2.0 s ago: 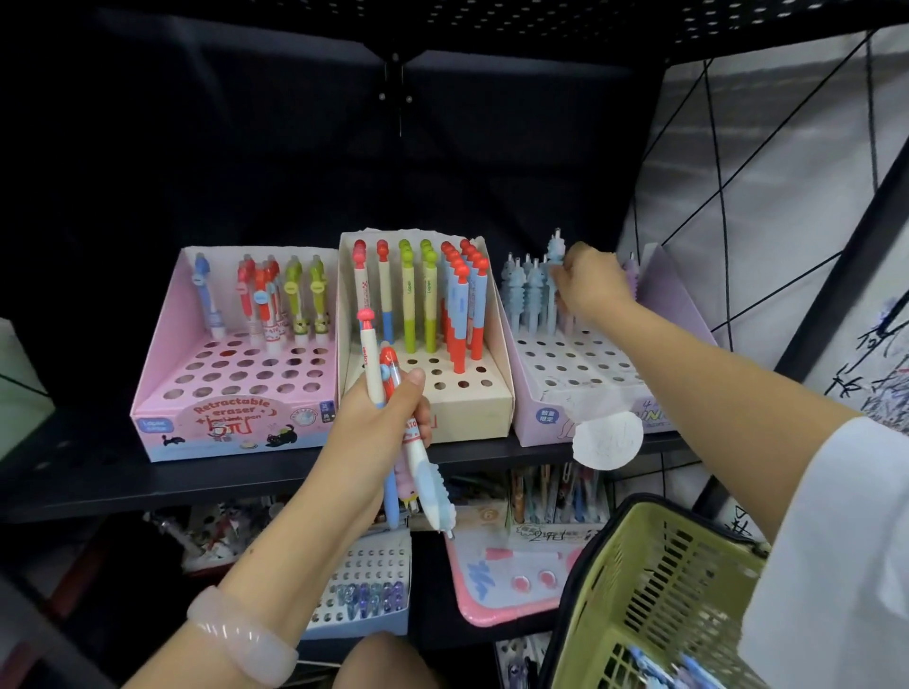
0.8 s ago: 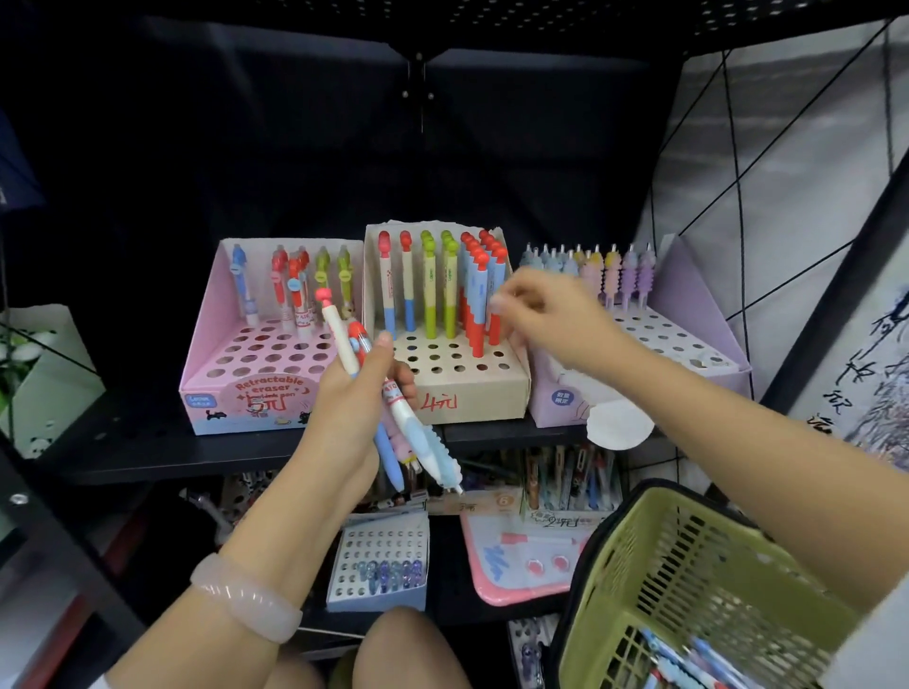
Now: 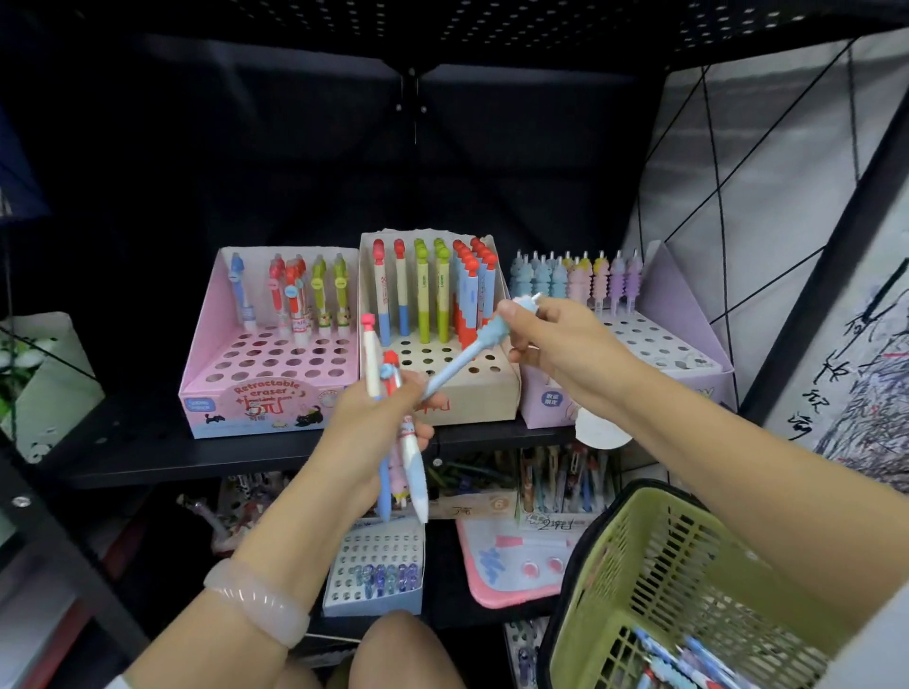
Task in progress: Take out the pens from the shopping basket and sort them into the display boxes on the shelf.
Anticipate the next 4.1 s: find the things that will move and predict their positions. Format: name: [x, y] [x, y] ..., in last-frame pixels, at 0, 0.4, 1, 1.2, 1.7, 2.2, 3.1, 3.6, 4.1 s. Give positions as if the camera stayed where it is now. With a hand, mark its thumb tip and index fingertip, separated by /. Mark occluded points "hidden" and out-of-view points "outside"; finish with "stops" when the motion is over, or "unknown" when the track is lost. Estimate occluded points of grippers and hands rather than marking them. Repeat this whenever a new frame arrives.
light blue unicorn pen: [476, 348] [514, 305] [542, 283] [527, 299] hidden hidden hidden hidden hidden
red-topped white and blue eraser pen: [408, 438] [459, 426] [431, 419] [442, 419] [427, 422] [399, 434] [292, 314] stops
pink unicorn pen: [396, 469] [450, 460] [424, 447] [432, 441] [411, 442] [380, 452] [219, 441] [212, 400] [387, 325]
white and blue pen with red cap: [378, 415] [428, 405] [402, 402] [409, 405] [386, 408] [358, 413] [196, 434] [186, 415] [340, 407]
left hand: [421, 373]/[425, 381] [472, 361]/[480, 375] [441, 354]/[437, 378] [440, 358]/[437, 381] [423, 358]/[437, 375] [393, 364]/[422, 382] [228, 384]/[242, 397] [182, 353]/[236, 340] [362, 350]/[397, 374]
right hand: [497, 304]/[492, 323] [534, 262]/[516, 270] [541, 255]/[550, 256] [523, 288]/[532, 288] [464, 315]/[457, 327] [377, 354]/[389, 376] [283, 286]/[296, 288] [249, 380]/[256, 384] [433, 282]/[419, 298]

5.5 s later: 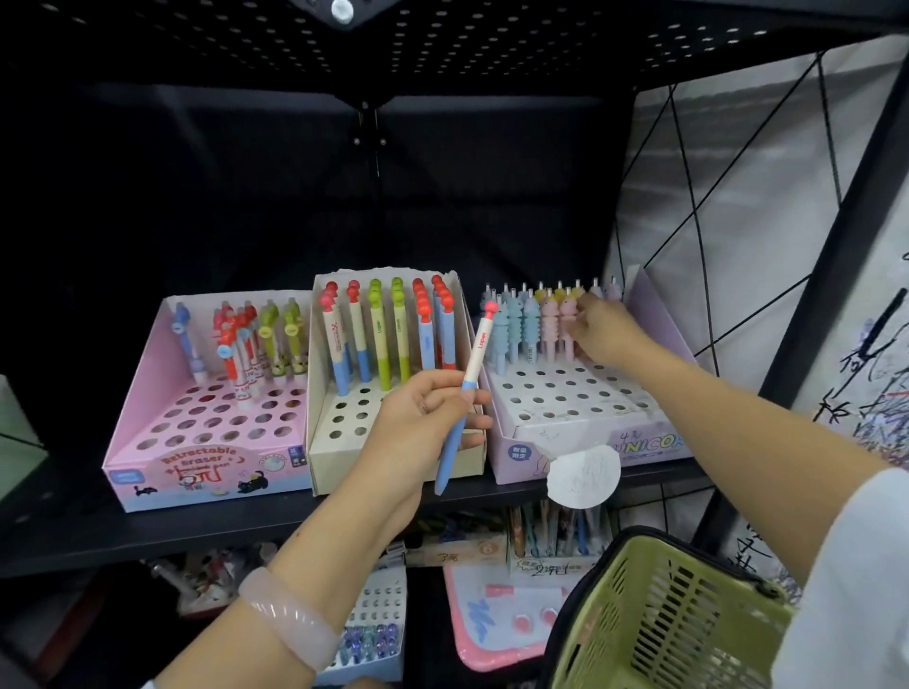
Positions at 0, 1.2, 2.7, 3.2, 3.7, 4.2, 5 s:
white and blue pen with red cap: [466, 396] [348, 319] hidden hidden hidden hidden hidden
blue, red and white eraser pen: hidden hidden hidden hidden hidden [734, 664] [645, 640]
blue, red and white eraser pen: hidden hidden hidden hidden hidden [689, 627] [564, 628]
purple unicorn pen: hidden hidden hidden hidden hidden outside [620, 660]
light blue unicorn pen: hidden hidden hidden hidden hidden [685, 647] [611, 599]
left hand: [470, 389]/[478, 381] [244, 410]/[245, 375] [635, 685]/[659, 668] outside outside [647, 688]/[668, 671] [555, 583]/[567, 585]
right hand: [569, 319]/[574, 322] [344, 278]/[359, 293] outside outside outside outside/[714, 681] outside/[623, 643]

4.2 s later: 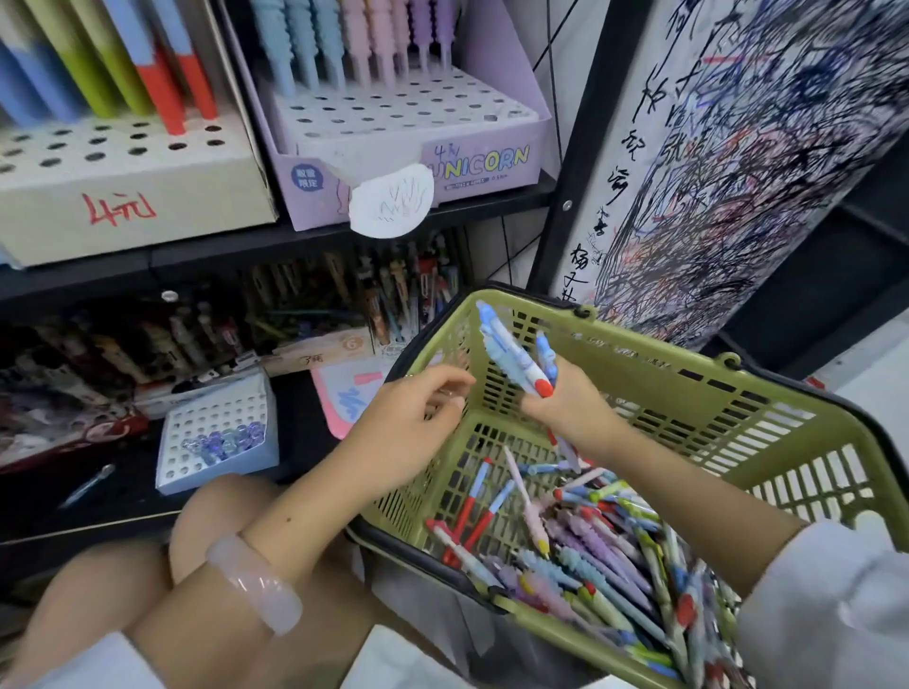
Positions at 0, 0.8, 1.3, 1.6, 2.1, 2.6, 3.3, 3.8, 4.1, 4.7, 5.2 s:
blue, red and white eraser pen: [551, 372] [463, 356] [371, 333] [172, 280] outside outside outside outside outside outside outside
blue, red and white eraser pen: [516, 351] [378, 355] [315, 355] [131, 324] outside outside outside outside outside outside outside
purple unicorn pen: [565, 443] [436, 373] [371, 403] [191, 384] outside outside outside outside outside outside outside
light blue unicorn pen: [511, 367] [428, 323] [329, 272] [84, 237] outside outside outside outside outside outside outside
left hand: [467, 394]/[484, 376] [363, 313]/[374, 311] [289, 252]/[336, 226] unknown
right hand: [518, 398]/[531, 385] [430, 411]/[439, 357] [278, 267]/[272, 241] [46, 192]/[48, 190] outside outside outside outside outside outside outside

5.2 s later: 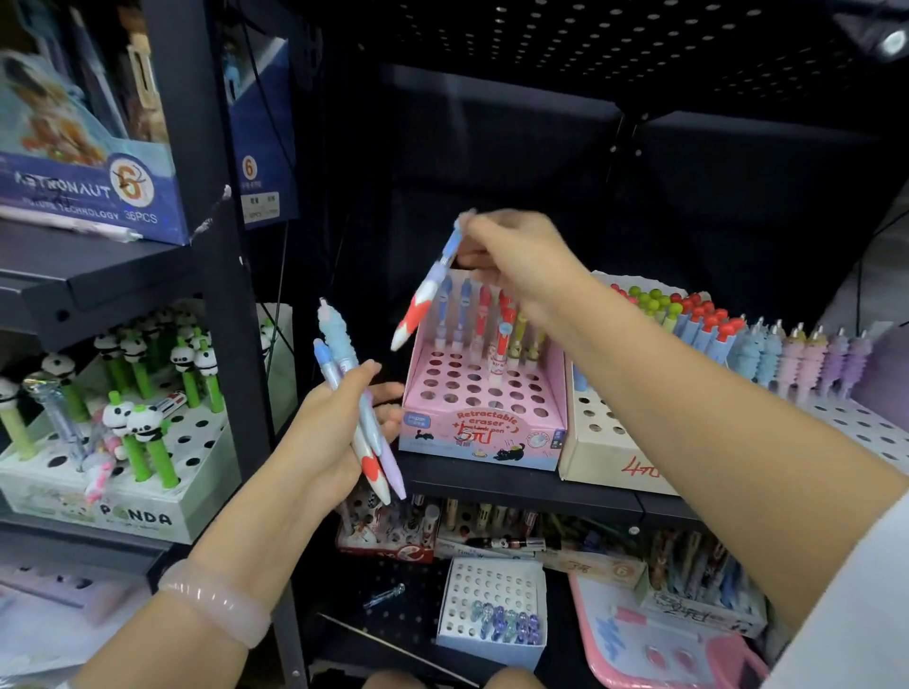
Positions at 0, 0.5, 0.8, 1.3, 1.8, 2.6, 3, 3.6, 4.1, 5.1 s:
blue, red and white eraser pen: [430, 284] [444, 313] [442, 316] stops
blue, red and white eraser pen: [354, 423] [352, 429] [350, 427] [396, 430] [597, 440] [725, 425] [725, 428] [725, 432] [715, 430] [671, 426]
purple unicorn pen: [384, 440] [376, 448] [378, 424] [430, 426] [662, 357] [885, 350] [883, 352] [857, 373] stops
light blue unicorn pen: [351, 379] [355, 378] [355, 385] [402, 388] [612, 392] [762, 381] [767, 385] [773, 386] [820, 339] [770, 368]
left hand: [379, 360]/[391, 369] [375, 362]/[378, 374] [374, 363]/[403, 381] [422, 365]/[444, 377] [631, 384]/[648, 399] [765, 383]/[778, 394] [761, 386]/[783, 394] [763, 395]/[768, 397] [760, 382]/[763, 400] [678, 381]/[719, 386]
right hand: [456, 215]/[454, 230] [449, 278]/[456, 279] [457, 290]/[452, 285] [423, 352]/[421, 376] [675, 311]/[662, 314] [894, 315]/[903, 314] [890, 320]/[897, 315] [865, 326]/[861, 328] [842, 288]/[841, 290] [784, 351]/[794, 341]

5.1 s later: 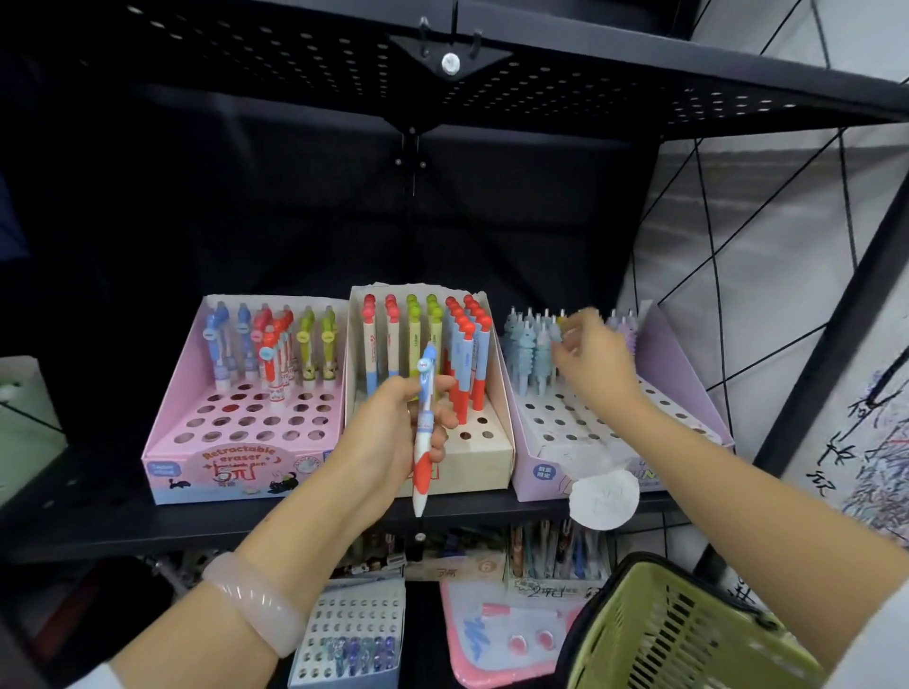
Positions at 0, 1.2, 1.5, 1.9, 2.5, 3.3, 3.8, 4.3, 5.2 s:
blue, red and white eraser pen: [425, 429] [231, 329] [234, 344] [240, 352] stops
left hand: [428, 383]/[464, 383] [118, 397]/[138, 369] [118, 406]/[130, 379] [128, 396]/[150, 370] [564, 612]/[586, 588] outside outside outside outside
right hand: [553, 338]/[562, 328] [235, 284]/[239, 286] [229, 316]/[243, 314] [243, 313]/[252, 284] [609, 585]/[592, 580] outside outside outside outside

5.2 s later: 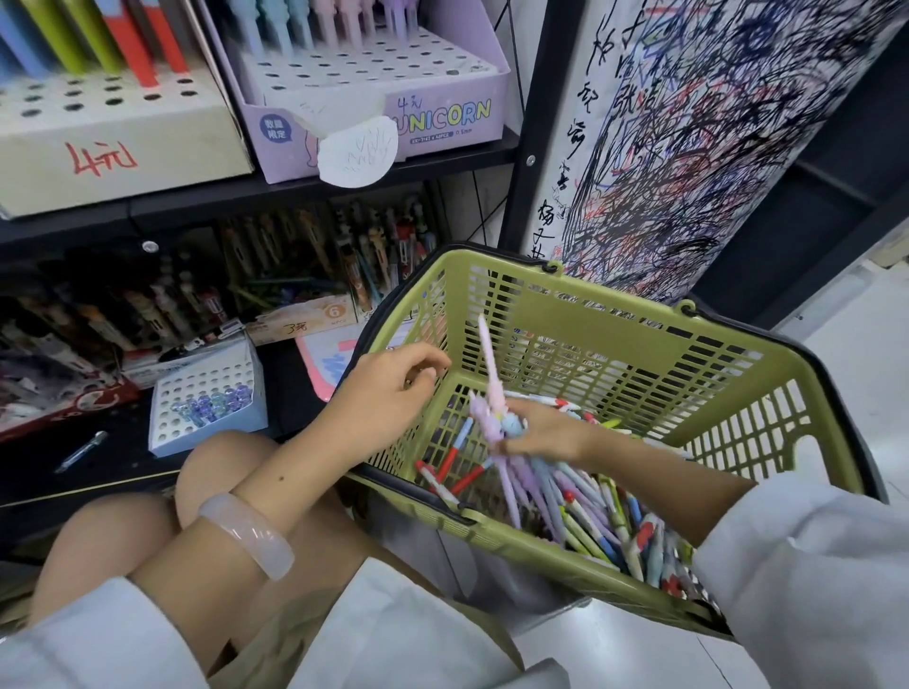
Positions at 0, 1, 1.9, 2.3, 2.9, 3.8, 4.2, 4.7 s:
pink unicorn pen: [491, 372] [555, 174] [414, 257] [364, 71] outside outside outside hidden
light blue unicorn pen: [537, 469] [491, 378] [389, 304] [340, 183] [270, 100] [271, 101] [265, 91] outside
bunch of purple and blue unicorn pens: [511, 462] [483, 331] [353, 277] [292, 144] [217, 55] [216, 63] [220, 63] [144, 46]
left hand: [434, 366]/[458, 360] [502, 383]/[517, 356] [414, 293]/[412, 264] [368, 172]/[367, 149] [297, 81]/[291, 68] [294, 75]/[291, 64] [294, 71]/[287, 40] [237, 60]/[234, 60]
right hand: [488, 451]/[478, 417] [513, 214]/[468, 243] [404, 184]/[397, 185] [372, 6]/[363, 19] outside outside outside outside

